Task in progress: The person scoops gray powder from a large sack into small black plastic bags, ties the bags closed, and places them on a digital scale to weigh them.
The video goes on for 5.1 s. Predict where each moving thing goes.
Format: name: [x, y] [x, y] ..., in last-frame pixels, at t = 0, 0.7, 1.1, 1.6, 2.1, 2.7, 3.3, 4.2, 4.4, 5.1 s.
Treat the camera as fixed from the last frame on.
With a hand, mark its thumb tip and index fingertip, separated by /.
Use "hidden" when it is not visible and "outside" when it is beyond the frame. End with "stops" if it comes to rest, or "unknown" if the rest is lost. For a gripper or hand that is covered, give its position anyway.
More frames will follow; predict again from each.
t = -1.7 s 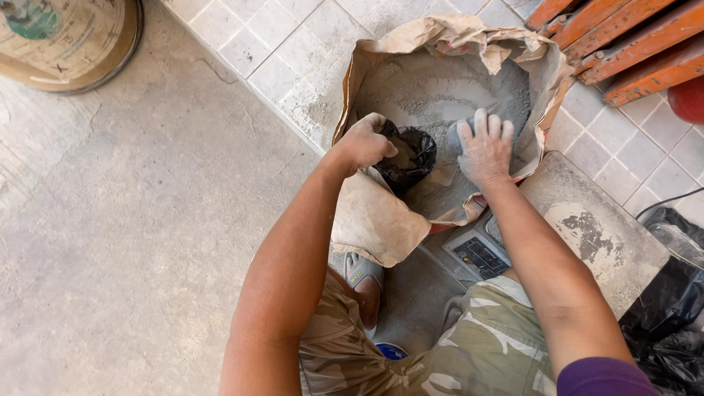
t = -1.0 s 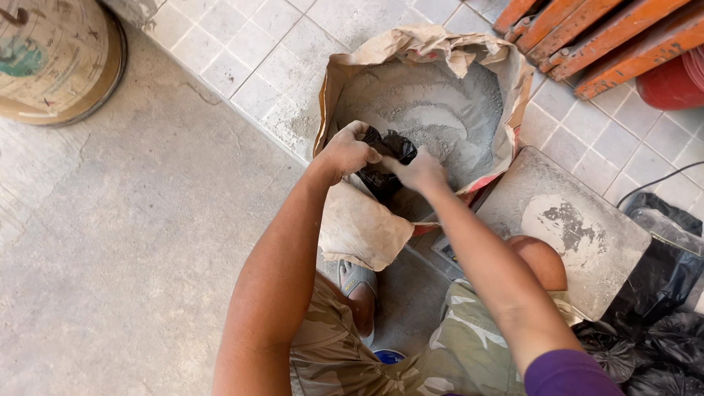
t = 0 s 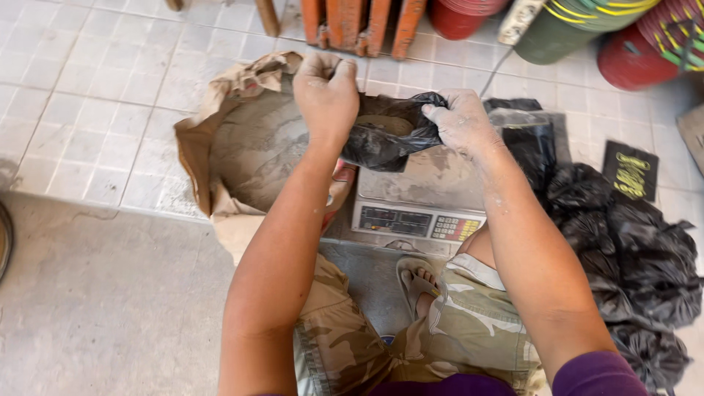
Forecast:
small black plastic bag of powder: [387, 132] [460, 155] [470, 153] [463, 154] [463, 151] [463, 150] [466, 148] [466, 148] [466, 148] [455, 154]
left hand: [347, 64]/[338, 79] [448, 124]/[439, 117] [458, 144]/[441, 124] [459, 124]/[451, 123] [458, 138]/[449, 133] [457, 135]/[447, 133] [493, 135]/[443, 66] [500, 130]/[461, 49] [494, 140]/[458, 63] [476, 132]/[478, 127]
right hand: [425, 109]/[417, 114] [485, 139]/[489, 138] [467, 155]/[502, 142] [491, 137]/[492, 139] [482, 130]/[487, 131] [477, 128]/[484, 127] [498, 121]/[543, 102] [538, 116]/[583, 96] [494, 118]/[560, 92] [448, 156]/[449, 154]

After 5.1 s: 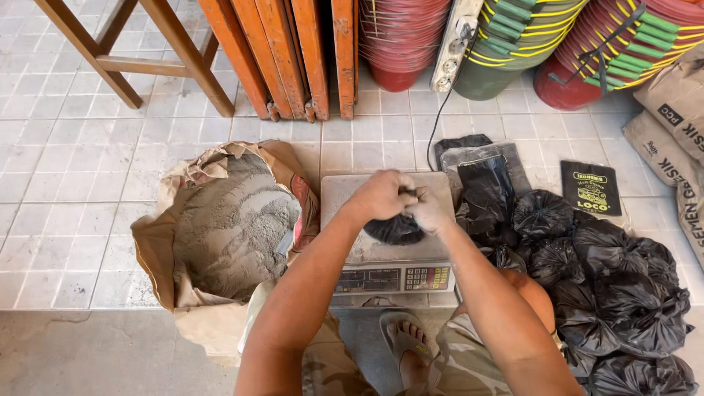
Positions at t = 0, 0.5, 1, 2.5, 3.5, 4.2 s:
small black plastic bag of powder: [396, 222] [403, 221] [398, 220] [396, 221] [391, 225] [380, 219]
left hand: [414, 196]/[417, 190] [410, 204]/[413, 195] [412, 187]/[418, 188] [414, 203]/[405, 170] [410, 188]/[407, 192] [407, 197]/[387, 193]
right hand: [402, 213]/[401, 212] [403, 201]/[404, 203] [417, 202]/[413, 195] [415, 196]/[410, 186] [409, 201]/[413, 204] [407, 217]/[407, 202]

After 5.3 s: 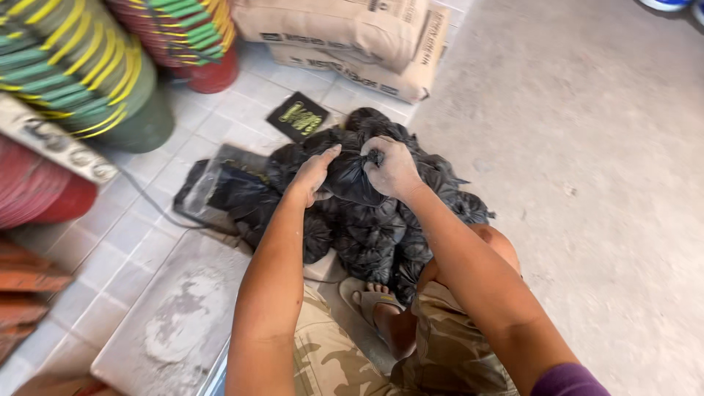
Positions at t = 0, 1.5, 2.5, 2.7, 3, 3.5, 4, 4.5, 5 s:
small black plastic bag of powder: [352, 176] [396, 166] stops
small black plastic bag: [253, 211] [253, 211] [253, 211] [260, 220] [273, 229] [266, 215] [291, 188] [283, 184] [272, 177]
left hand: [340, 144]/[326, 159] [426, 148]/[413, 123] [251, 191]/[232, 185] [260, 213]/[250, 209] [267, 238]/[268, 229] [239, 202]/[228, 201] [282, 217]/[258, 182] [248, 180]/[247, 166] [247, 170]/[238, 166]
right hand: [370, 165]/[363, 154] [418, 159]/[444, 139] [264, 200]/[263, 177] [268, 217]/[269, 216] [285, 235]/[290, 235] [280, 207]/[281, 203] [277, 147]/[284, 156] [272, 172]/[274, 156] [270, 162]/[293, 162]

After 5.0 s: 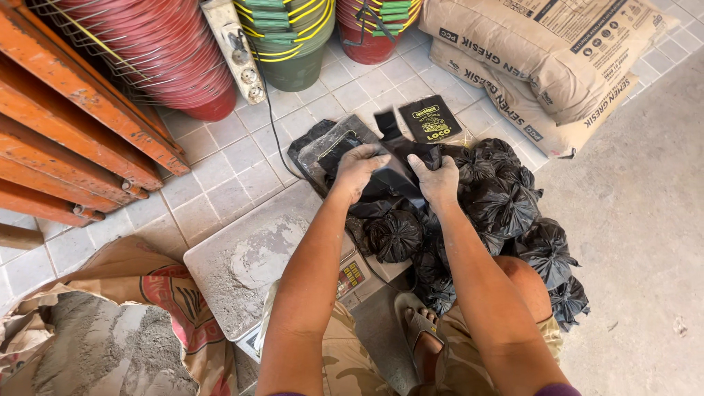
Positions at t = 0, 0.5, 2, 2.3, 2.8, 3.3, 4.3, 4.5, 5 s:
small black plastic bag: [401, 171] [376, 170] [133, 317] outside outside outside outside outside outside
small gray scoop cup: hidden hidden hidden [174, 366] [174, 366] [174, 366] [174, 366] [174, 366] [188, 350]
left hand: [392, 157]/[383, 148] [386, 158]/[378, 153] [86, 311]/[84, 301] outside outside outside outside outside outside
right hand: [409, 157]/[428, 166] [384, 165]/[390, 164] [85, 291]/[101, 275] [64, 375]/[52, 375] outside/[54, 368] [122, 374]/[88, 357] [110, 388]/[73, 363] [88, 382]/[85, 381] [195, 352]/[183, 329]

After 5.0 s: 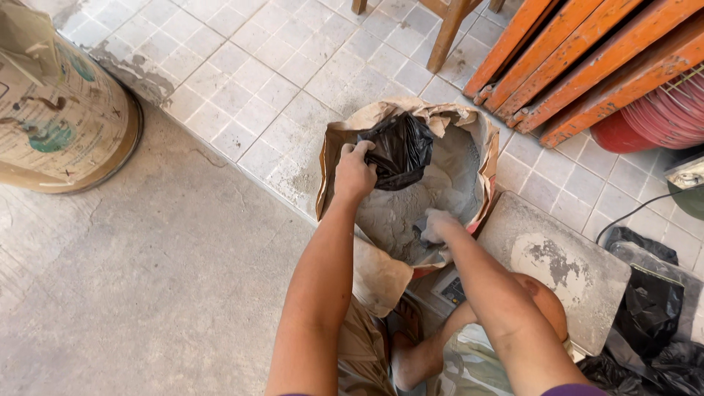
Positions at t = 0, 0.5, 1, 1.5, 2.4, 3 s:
small black plastic bag: [397, 151] [398, 154] [394, 176] [389, 161] [392, 183] [384, 183]
small gray scoop cup: [425, 230] [431, 194] [437, 159] [421, 192] [387, 238] [391, 223]
left hand: [370, 163]/[370, 147] [365, 170]/[371, 156] [366, 175]/[375, 155] [366, 169]/[375, 150] [355, 183]/[369, 159] [349, 188]/[361, 165]
right hand: [420, 235]/[425, 214] [442, 168]/[444, 152] [444, 166]/[446, 153] [418, 208]/[428, 180] [377, 249]/[385, 240] [405, 223]/[399, 214]

